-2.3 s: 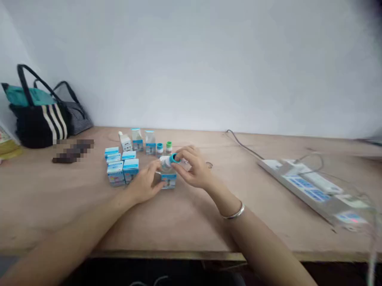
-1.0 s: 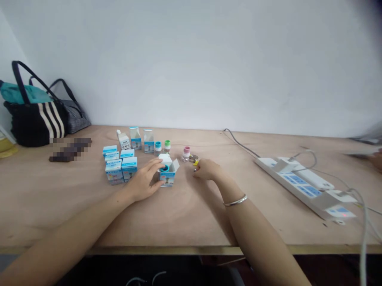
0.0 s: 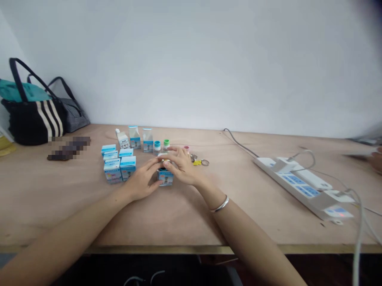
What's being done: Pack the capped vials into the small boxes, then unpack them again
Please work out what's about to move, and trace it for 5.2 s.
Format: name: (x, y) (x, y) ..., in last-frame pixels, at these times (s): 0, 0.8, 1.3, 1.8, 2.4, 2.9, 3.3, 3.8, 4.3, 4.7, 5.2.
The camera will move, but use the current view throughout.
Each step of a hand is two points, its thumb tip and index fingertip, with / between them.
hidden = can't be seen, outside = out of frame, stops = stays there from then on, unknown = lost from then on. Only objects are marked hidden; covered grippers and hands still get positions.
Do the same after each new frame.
small blue and white box: (166, 176) (166, 177) (167, 176) (167, 177) (168, 177) (170, 176) (169, 177) (169, 177) (169, 175) (156, 152) (128, 141)
yellow key with ring: (167, 162) (172, 164) (169, 168) (170, 170) hidden hidden hidden hidden hidden hidden hidden
left hand: (161, 180)/(166, 164) (161, 180)/(165, 167) (161, 181)/(165, 167) (161, 180)/(165, 167) (161, 181)/(166, 167) (164, 178)/(161, 163) (164, 178)/(168, 169) (164, 179)/(164, 169) (163, 180)/(164, 167) (137, 169)/(140, 151) (137, 171)/(139, 153)
right hand: (165, 162)/(161, 157) (170, 164)/(170, 162) (170, 161)/(170, 156) (170, 159)/(178, 165) (170, 157)/(179, 160) (171, 164)/(170, 156) (172, 159)/(170, 156) (171, 172)/(175, 171) (173, 184)/(171, 169) (159, 158)/(160, 144) (133, 146)/(131, 134)

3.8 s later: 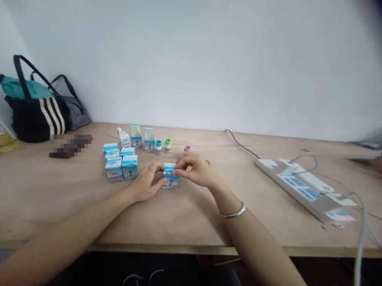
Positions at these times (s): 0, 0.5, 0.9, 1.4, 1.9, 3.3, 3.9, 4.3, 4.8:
small blue and white box: (171, 176) (171, 175) (158, 151) (130, 140) (125, 145) stops
small blue and white box: (125, 139) (125, 139) (125, 139) (125, 139) (121, 133) (166, 170) (165, 171) (166, 171) (167, 175)
pink-capped vial: (187, 150) (187, 150) (187, 150) (187, 150) (187, 150) (187, 150) (186, 153) (182, 146) (169, 161)
left hand: (166, 178)/(165, 169) (164, 179)/(165, 166) (139, 168)/(142, 150) (138, 170)/(141, 152) (139, 170)/(140, 151) (162, 174)/(166, 158) (163, 176)/(164, 162) stops
right hand: (173, 171)/(176, 170) (174, 183)/(172, 169) (160, 157)/(162, 144) (135, 145)/(133, 133) (123, 132)/(125, 138) (173, 162)/(171, 161) (188, 152)/(189, 146) (186, 148)/(189, 146) (173, 164)/(172, 156)

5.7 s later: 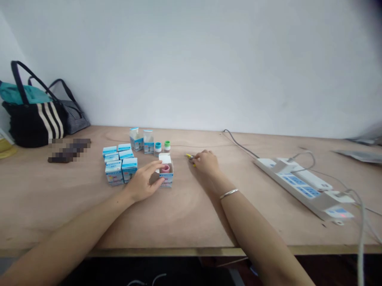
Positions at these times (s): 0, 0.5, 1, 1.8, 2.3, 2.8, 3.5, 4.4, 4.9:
yellow key with ring: (190, 157) (166, 157) (165, 166) (170, 170) (172, 170) hidden hidden hidden hidden
right hand: (195, 158)/(195, 159) (174, 159)/(174, 162) (170, 161)/(169, 162) (169, 164)/(168, 160) (176, 161)/(176, 155) (170, 167)/(169, 164) (170, 169)/(166, 168) (170, 173)/(170, 172) (167, 180)/(169, 167)

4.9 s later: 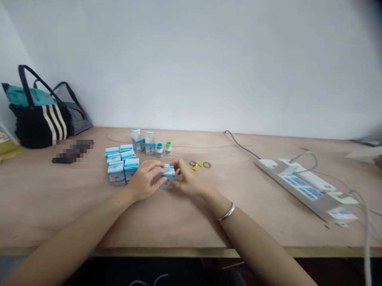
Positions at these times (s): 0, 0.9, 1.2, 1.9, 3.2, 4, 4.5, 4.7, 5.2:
small blue and white box: (168, 176) (136, 155) stops
small blue and white box: (150, 144) (148, 142) (148, 139) (165, 170) (165, 175) (165, 179) stops
blue-capped vial: (159, 149) (159, 149) (159, 149) (159, 149) (159, 149) (168, 164) (163, 170) stops
yellow key with ring: (193, 165) (193, 165) (193, 165) (193, 165) hidden hidden (192, 166) (190, 164) (168, 164)
left hand: (164, 176)/(166, 171) (138, 175)/(144, 164) (143, 178)/(153, 163) (162, 180)/(168, 162) (163, 178)/(161, 169) (163, 180)/(161, 164) (162, 180)/(165, 168) stops
right hand: (169, 180)/(170, 168) (154, 148)/(150, 145) (151, 146)/(148, 148) (171, 174)/(167, 175) (164, 146)/(162, 144) (168, 166)/(169, 161) (189, 158)/(190, 160) (190, 163)/(192, 164) (169, 162)/(171, 164)

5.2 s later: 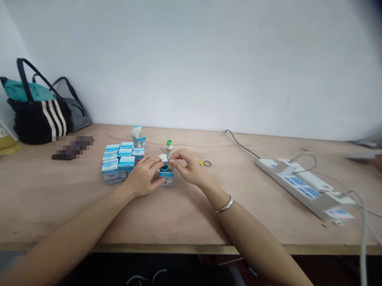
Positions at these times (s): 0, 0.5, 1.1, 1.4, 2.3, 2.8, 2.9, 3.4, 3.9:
small blue and white box: (167, 177) (167, 176) (166, 175) (166, 174) (148, 164) (139, 159) stops
small blue and white box: (139, 139) (139, 139) (139, 139) (139, 139) (139, 139) (139, 139) (139, 139) (152, 144) (165, 164)
left hand: (164, 178)/(167, 164) (164, 178)/(165, 160) (165, 176)/(163, 166) (165, 176)/(160, 164) (160, 172)/(163, 168) (160, 170)/(162, 167) (160, 169)/(162, 167) (162, 171)/(162, 168) (164, 175)/(169, 159)
right hand: (171, 160)/(173, 162) (176, 154)/(178, 156) (171, 161)/(172, 159) (169, 168)/(171, 168) (152, 173)/(151, 159) (157, 144)/(151, 140) (154, 142)/(146, 134) (159, 146)/(157, 146) (170, 165)/(175, 170)

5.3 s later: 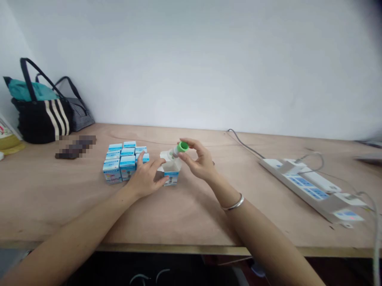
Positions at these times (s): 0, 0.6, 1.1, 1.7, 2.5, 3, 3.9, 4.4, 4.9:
small blue and white box: (171, 172) (171, 175) (171, 174) (171, 176) (171, 175) (171, 175) (172, 175) (167, 159) (142, 144)
green-capped vial: (180, 149) (170, 166) (169, 168) (169, 168) (169, 168) hidden hidden hidden hidden
yellow key with ring: (208, 163) (208, 163) (206, 163) (172, 164) (175, 168) hidden hidden hidden hidden
left hand: (166, 176)/(167, 162) (166, 176)/(167, 161) (167, 176)/(167, 167) (166, 176)/(167, 166) (167, 176)/(166, 163) (168, 175)/(169, 170) (167, 177)/(167, 172) (150, 176)/(149, 148) unknown
right hand: (181, 152)/(181, 139) (169, 171)/(167, 161) (210, 163)/(211, 162) (174, 164)/(175, 166) (185, 155)/(185, 158) (174, 165)/(171, 154) (171, 177)/(175, 172) (166, 161)/(167, 148) (144, 142)/(142, 140)

